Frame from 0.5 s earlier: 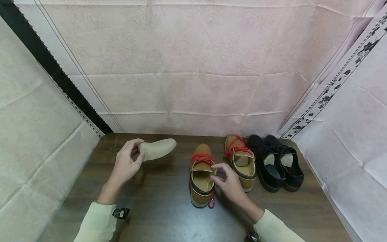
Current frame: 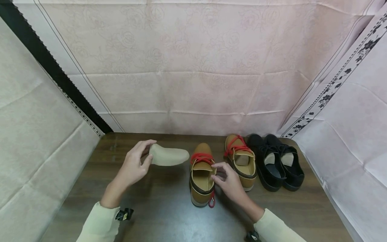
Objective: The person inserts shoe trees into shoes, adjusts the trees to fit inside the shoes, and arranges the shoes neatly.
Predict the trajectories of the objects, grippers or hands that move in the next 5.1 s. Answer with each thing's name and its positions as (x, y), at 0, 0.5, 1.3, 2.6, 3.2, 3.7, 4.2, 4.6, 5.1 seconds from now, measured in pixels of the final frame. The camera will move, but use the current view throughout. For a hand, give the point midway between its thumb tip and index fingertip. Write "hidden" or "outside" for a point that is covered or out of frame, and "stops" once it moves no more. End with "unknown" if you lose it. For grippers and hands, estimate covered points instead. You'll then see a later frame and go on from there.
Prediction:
beige shoe tree: (167, 156) (178, 168) (190, 176) (202, 181) (205, 178) stops
left hand: (153, 148) (164, 155) (181, 167) (204, 177) (205, 173) (205, 172) (203, 171) stops

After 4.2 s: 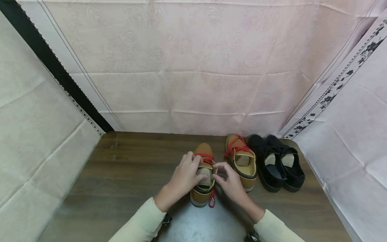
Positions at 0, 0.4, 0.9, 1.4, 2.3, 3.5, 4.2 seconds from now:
beige shoe tree: (206, 175) (205, 176) (205, 176) (205, 175) (204, 173) (210, 165) (217, 161)
tan shoe with red laces: (203, 173) (203, 174) (203, 174) (204, 173) (205, 172) (210, 165) (217, 160)
left hand: (203, 171) (203, 170) (201, 169) (200, 168) (195, 162) (175, 165) (179, 165)
right hand: (212, 171) (212, 172) (212, 172) (212, 172) (205, 185) (208, 180) (214, 176)

